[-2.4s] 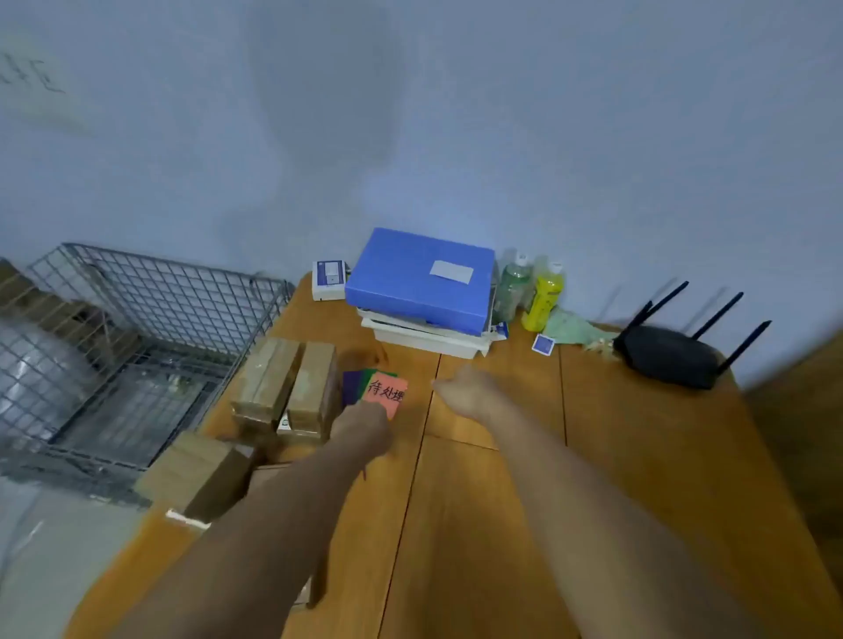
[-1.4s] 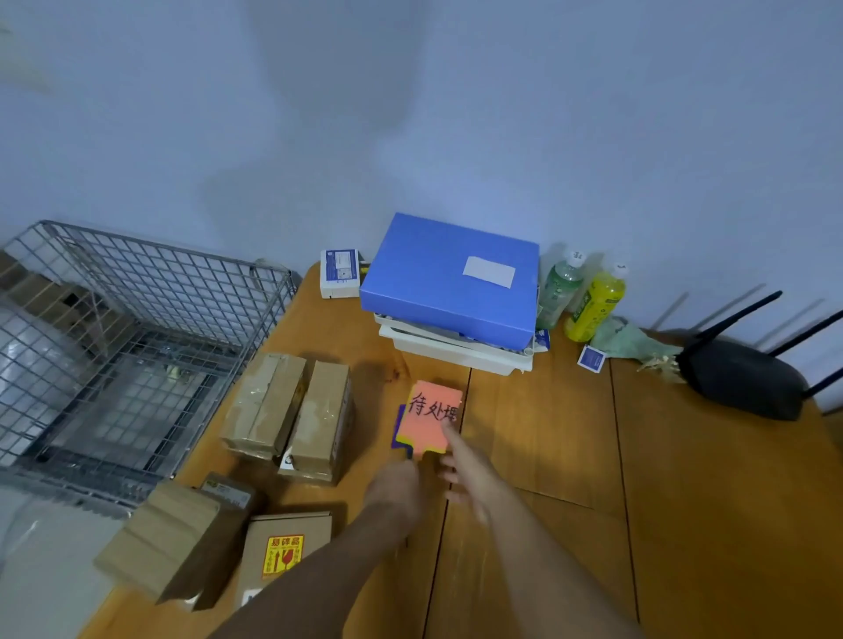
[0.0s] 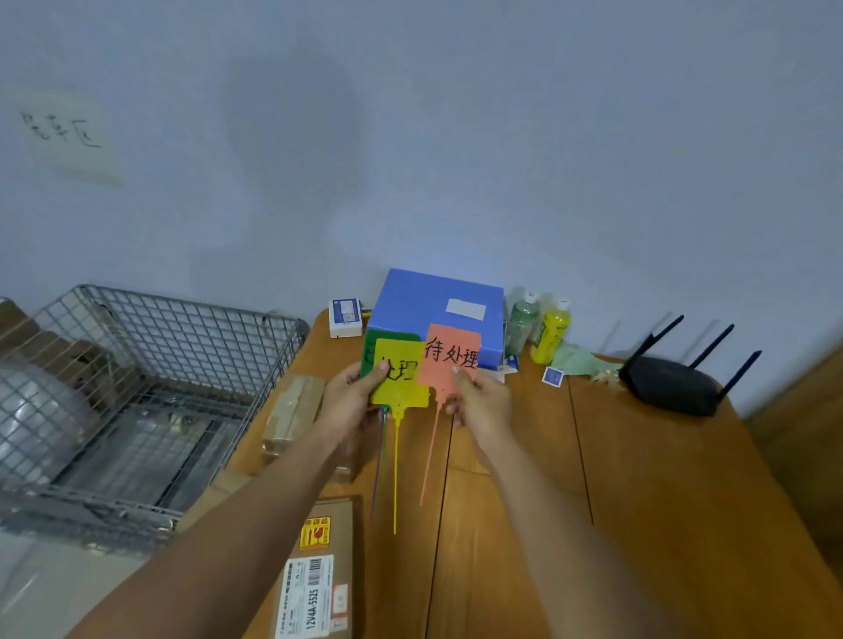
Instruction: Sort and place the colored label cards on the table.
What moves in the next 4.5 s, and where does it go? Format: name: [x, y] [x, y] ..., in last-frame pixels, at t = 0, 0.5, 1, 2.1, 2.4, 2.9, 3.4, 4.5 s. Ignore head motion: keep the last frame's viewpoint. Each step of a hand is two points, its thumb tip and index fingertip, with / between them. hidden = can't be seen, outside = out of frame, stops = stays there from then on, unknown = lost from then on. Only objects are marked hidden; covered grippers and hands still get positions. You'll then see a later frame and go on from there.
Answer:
pink label card: [450, 358] [434, 427] [436, 434] stops
yellow label card: [399, 374] [377, 374] [418, 373] [537, 442] [524, 442] stops
green label card: [373, 347] [353, 354] [392, 350] [494, 398] [482, 406] [562, 388] [748, 386] [644, 470]
purple label card: hidden hidden hidden [493, 429] [480, 437] [546, 411] [710, 387] [685, 422]
left hand: [391, 368]/[396, 369] [367, 367]/[373, 368] [407, 364]/[412, 367] [511, 405]/[502, 406] [500, 412]/[484, 416] [576, 397]/[570, 395] [728, 395]/[719, 397] [694, 423]/[692, 429]
right hand: [456, 368]/[447, 378] [432, 442]/[433, 439] [462, 399]/[458, 413] [551, 440]/[551, 440] [535, 440]/[535, 448] [612, 389]/[594, 398] [792, 416]/[784, 411] [737, 477]/[726, 481]

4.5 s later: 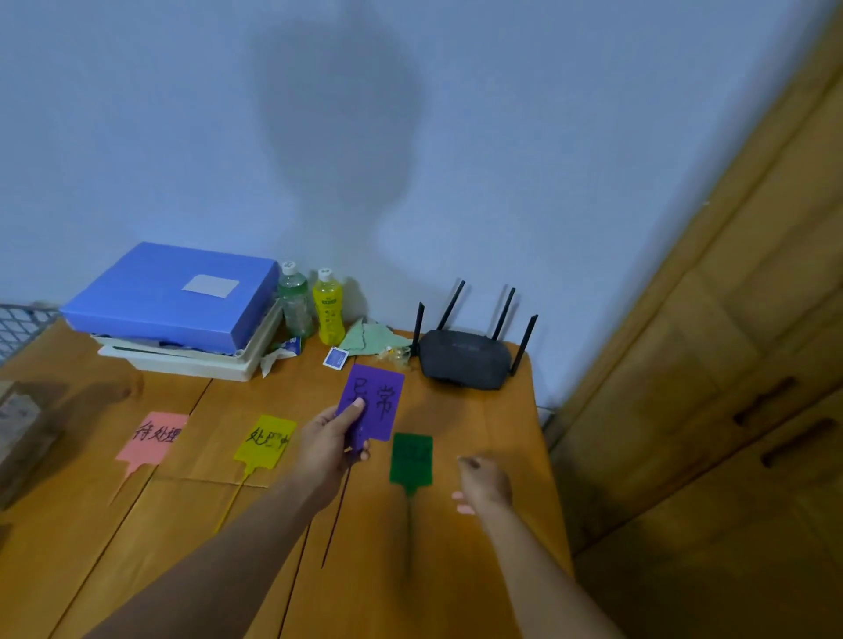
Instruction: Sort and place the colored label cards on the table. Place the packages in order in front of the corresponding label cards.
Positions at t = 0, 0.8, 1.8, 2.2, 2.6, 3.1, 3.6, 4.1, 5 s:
purple label card: [371, 402] [545, 450] [519, 466] stops
narrow cardboard box with white label: [16, 428] [16, 428] [16, 428] [16, 428] [16, 428] [16, 428] [16, 428] [16, 428] outside
left hand: [364, 403]/[371, 410] [532, 468]/[522, 454] [528, 407]/[501, 394] [496, 293]/[454, 266] [158, 305]/[144, 265] outside outside outside outside
right hand: [462, 458]/[462, 462] [567, 458]/[567, 455] [551, 398]/[554, 389] [546, 259]/[556, 233] [204, 240]/[283, 202] outside outside outside outside

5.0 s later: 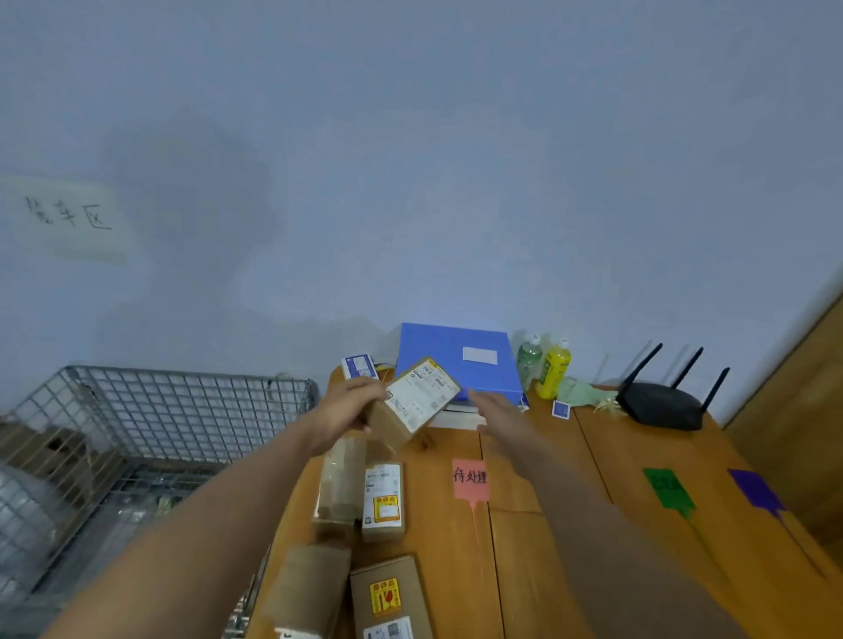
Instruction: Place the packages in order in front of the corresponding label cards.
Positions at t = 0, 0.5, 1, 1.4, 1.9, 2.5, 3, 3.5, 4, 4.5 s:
narrow cardboard box with white label: [414, 402] [443, 319] [464, 320] [478, 313] [598, 371] [587, 530] [569, 541] [580, 540] stops
left hand: [385, 397]/[393, 397] [392, 316]/[394, 310] [439, 373]/[433, 326] [461, 363]/[448, 314] [583, 412]/[569, 375] [589, 560]/[580, 533] [570, 563]/[559, 536] [574, 533]/[553, 519] [627, 399]/[585, 370] [536, 364]/[500, 332]
right hand: [468, 387]/[470, 394] [495, 319]/[499, 314] [504, 295]/[501, 296] [508, 337]/[512, 318] [637, 391]/[638, 376] [627, 555]/[617, 535] [604, 567]/[594, 546] [615, 536]/[604, 522] [656, 379]/[647, 354] [579, 339]/[584, 309]

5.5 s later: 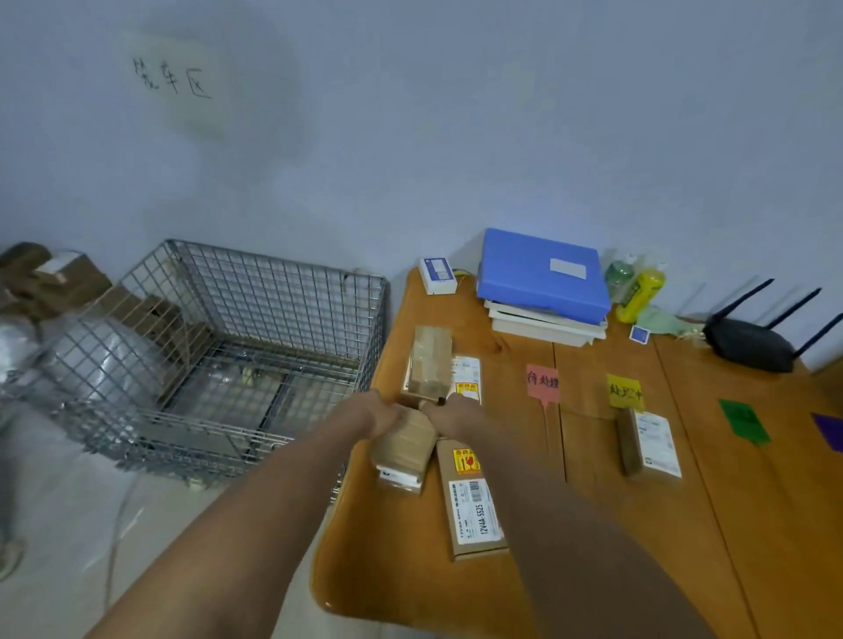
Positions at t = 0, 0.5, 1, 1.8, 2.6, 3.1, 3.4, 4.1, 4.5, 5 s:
short cardboard box with barcode label: [404, 441] [411, 422] [442, 252] [489, 191] [548, 185] [558, 141] [624, 185] outside outside [837, 429]
left hand: [404, 404]/[377, 403] [405, 406]/[397, 419] [414, 206]/[421, 250] [472, 110]/[471, 165] [519, 184]/[512, 170] [539, 160]/[524, 134] [605, 213]/[600, 189] outside outside outside
right hand: [428, 400]/[443, 407] [423, 413]/[429, 424] [457, 268]/[480, 231] [580, 117]/[534, 194] [603, 106]/[584, 123] [633, 133]/[615, 139] [711, 183]/[695, 178] outside outside outside

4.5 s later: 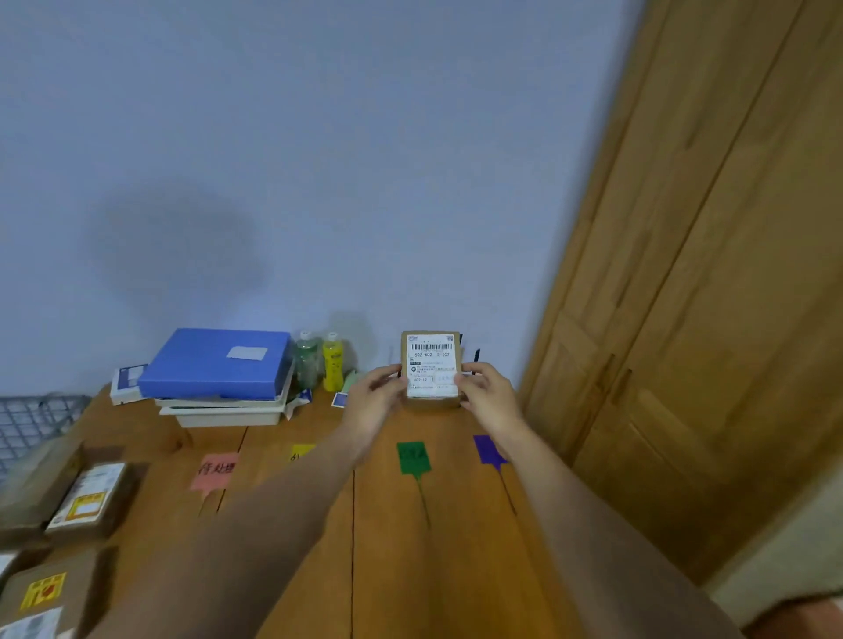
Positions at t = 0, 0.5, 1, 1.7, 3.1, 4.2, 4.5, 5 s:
short cardboard box with barcode label: [432, 365] [436, 448] [429, 492] stops
left hand: [404, 382]/[404, 368] [427, 458]/[422, 448] [427, 498]/[417, 489] [416, 471]/[396, 466] outside outside outside outside
right hand: [457, 378]/[456, 371] [459, 455]/[460, 443] [451, 496]/[451, 486] [453, 462]/[452, 457] [32, 314]/[100, 289] outside/[43, 383] outside outside

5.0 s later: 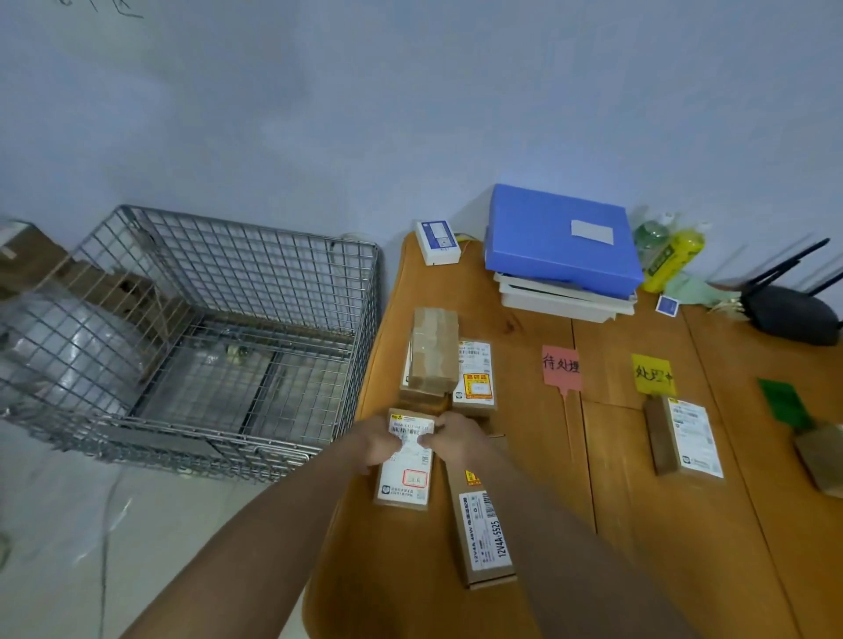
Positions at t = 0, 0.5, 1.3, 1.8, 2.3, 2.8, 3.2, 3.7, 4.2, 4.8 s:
cardboard box with red-stamped label: [407, 460] [390, 274] outside outside outside outside outside outside outside outside
left hand: [400, 443]/[403, 437] [358, 255]/[359, 240] outside outside outside outside outside outside outside outside
right hand: [422, 440]/[423, 438] [419, 278]/[432, 241] outside outside outside outside outside outside outside outside

